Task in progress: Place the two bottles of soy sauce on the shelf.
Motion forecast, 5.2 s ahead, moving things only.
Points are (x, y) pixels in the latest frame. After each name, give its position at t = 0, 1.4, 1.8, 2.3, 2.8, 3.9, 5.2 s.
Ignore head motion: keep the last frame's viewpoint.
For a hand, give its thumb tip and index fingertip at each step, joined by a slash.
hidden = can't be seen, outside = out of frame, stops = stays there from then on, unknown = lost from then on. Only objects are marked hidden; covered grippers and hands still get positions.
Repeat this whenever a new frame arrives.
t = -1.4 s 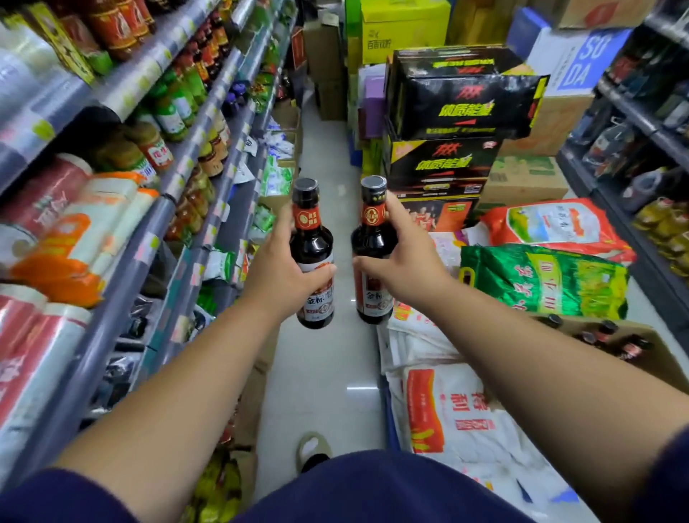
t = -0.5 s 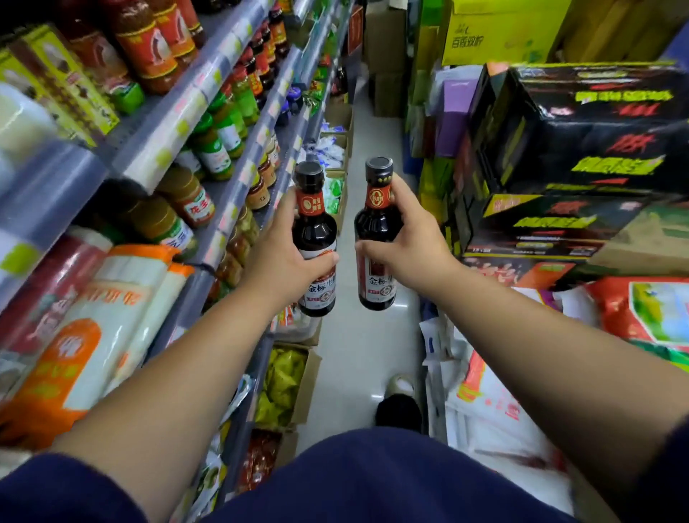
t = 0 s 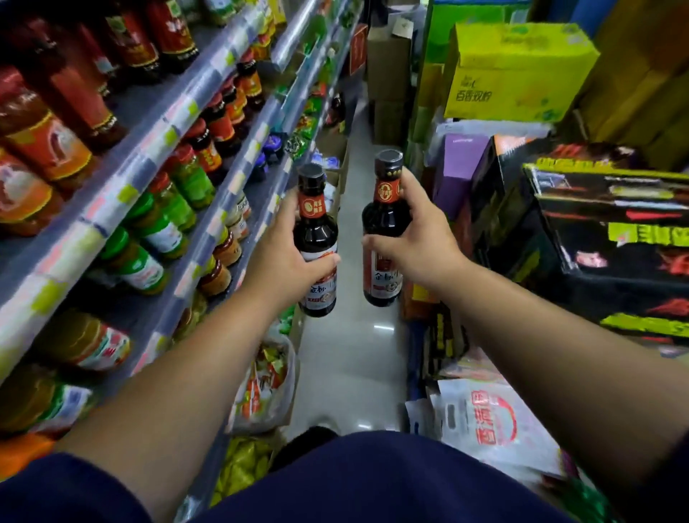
white-label soy sauce bottle: (315, 244) outside outside outside outside outside outside
white-label soy sauce bottle: (384, 232) outside outside outside outside outside outside
left hand: (339, 256)/(310, 185) outside outside outside outside outside outside
right hand: (367, 238)/(385, 164) outside outside outside outside outside outside

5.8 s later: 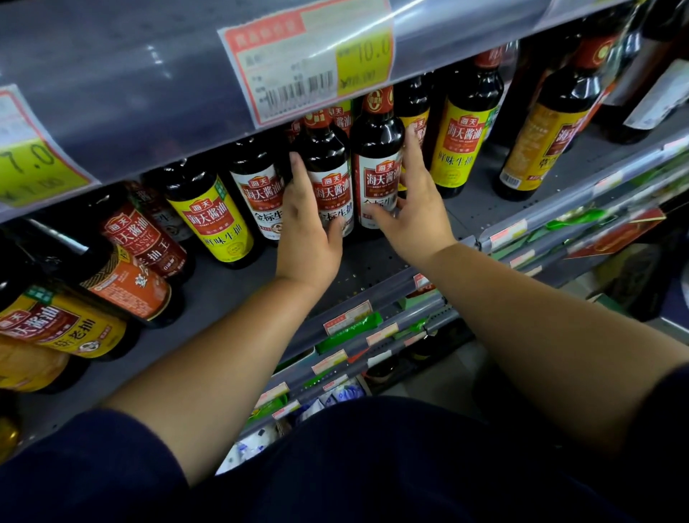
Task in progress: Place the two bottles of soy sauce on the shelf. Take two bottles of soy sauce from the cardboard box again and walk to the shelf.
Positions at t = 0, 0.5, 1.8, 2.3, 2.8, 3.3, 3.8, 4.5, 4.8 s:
left hand: (336, 215)/(285, 158) (339, 204)/(287, 146) (284, 283)/(273, 247) (48, 446)/(46, 408) outside outside outside outside unknown
right hand: (370, 204)/(414, 129) (371, 199)/(413, 125) (317, 287)/(317, 229) (93, 437)/(72, 363) outside outside outside outside outside

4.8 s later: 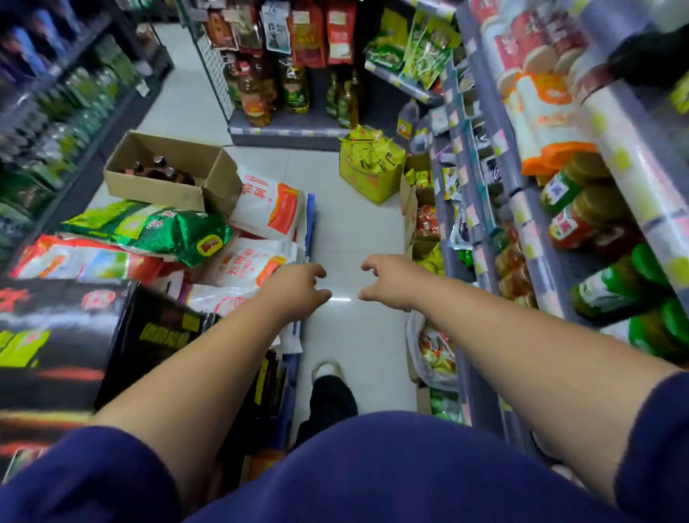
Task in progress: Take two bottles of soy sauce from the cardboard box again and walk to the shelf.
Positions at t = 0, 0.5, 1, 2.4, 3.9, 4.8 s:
left hand: (328, 290)/(323, 272) (332, 161)/(329, 153) (335, 79)/(331, 77) (239, 74)/(229, 82) (179, 159)/(160, 174) (182, 164)/(169, 171)
right hand: (359, 293)/(363, 262) (360, 166)/(367, 153) (361, 84)/(361, 75) (238, 59)/(218, 66) (173, 153)/(150, 164) (168, 163)/(161, 172)

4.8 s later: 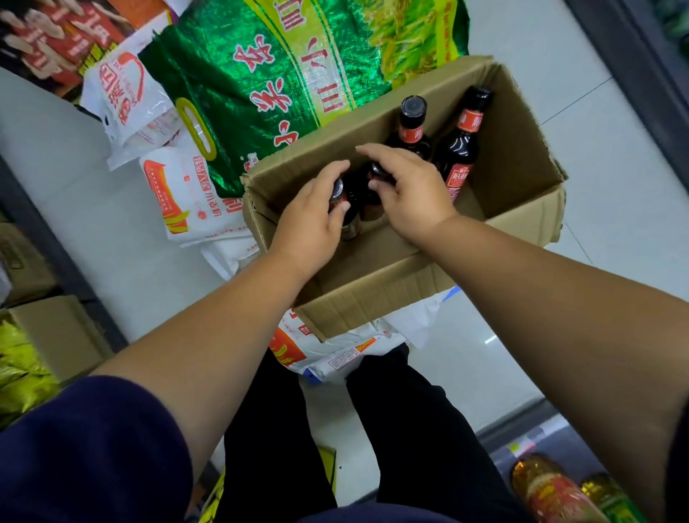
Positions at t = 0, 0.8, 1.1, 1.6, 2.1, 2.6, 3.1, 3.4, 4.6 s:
white-label soy sauce bottle: (344, 210) (217, 200) outside outside outside outside outside outside hidden
red-label soy sauce bottle: (371, 192) (275, 238) outside hidden hidden outside outside hidden hidden
left hand: (343, 204)/(344, 163) (143, 189)/(141, 76) unknown
right hand: (381, 185)/(364, 151) (242, 206)/(240, 36) unknown

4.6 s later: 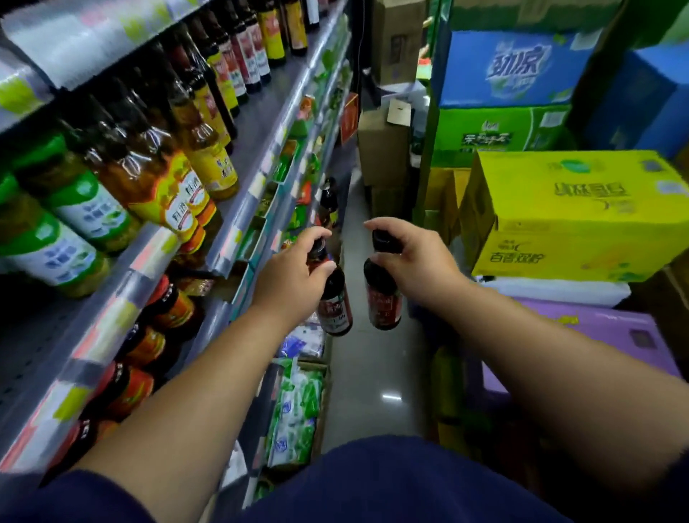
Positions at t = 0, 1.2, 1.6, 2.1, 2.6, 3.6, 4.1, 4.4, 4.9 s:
white-label soy sauce bottle: (331, 291) (301, 91) (285, 55) (263, 52) (251, 62) (231, 85) (231, 81) (229, 81) (225, 93)
red-label soy sauce bottle: (383, 284) (325, 67) (304, 14) (282, 9) (270, 24) (254, 48) (251, 51) (249, 53) (247, 56)
left hand: (332, 260)/(330, 234) (302, 60)/(294, 39) (285, 25)/(278, 2) (263, 22)/outside (250, 30)/(230, 7) (255, 94)/(224, 56) (257, 94)/(231, 52) (258, 95)/(228, 53) (257, 100)/(218, 80)
right hand: (373, 256)/(364, 224) (316, 66)/(311, 47) (296, 17)/outside (271, 13)/outside (254, 26)/(240, 2) (257, 80)/(240, 36) (260, 87)/(240, 43) (262, 90)/(240, 50) (263, 93)/(244, 58)

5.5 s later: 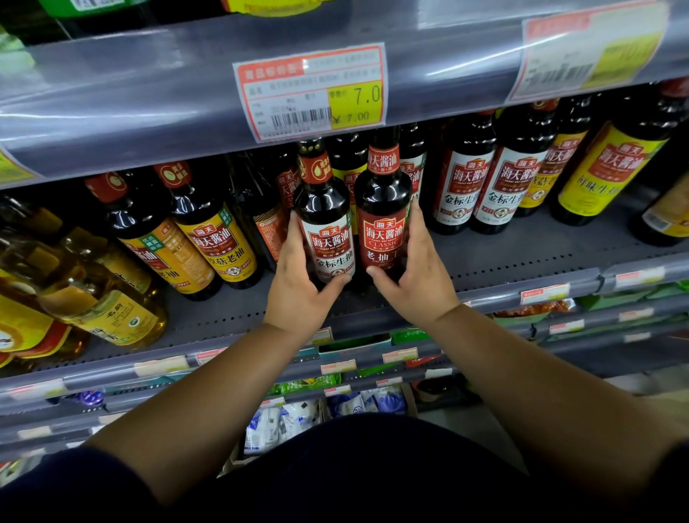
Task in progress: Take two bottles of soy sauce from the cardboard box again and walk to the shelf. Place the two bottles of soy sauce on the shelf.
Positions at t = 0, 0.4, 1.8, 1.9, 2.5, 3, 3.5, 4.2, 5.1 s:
white-label soy sauce bottle: (324, 219) (326, 216) (342, 228) (342, 228) (342, 228) hidden hidden hidden hidden
left hand: (349, 273)/(292, 211) (344, 273)/(291, 210) (278, 340)/(273, 281) (251, 352)/(249, 295) outside outside outside outside outside
right hand: (371, 265)/(412, 198) (373, 265)/(415, 199) (301, 329)/(310, 267) (264, 345)/(271, 282) outside outside outside outside outside

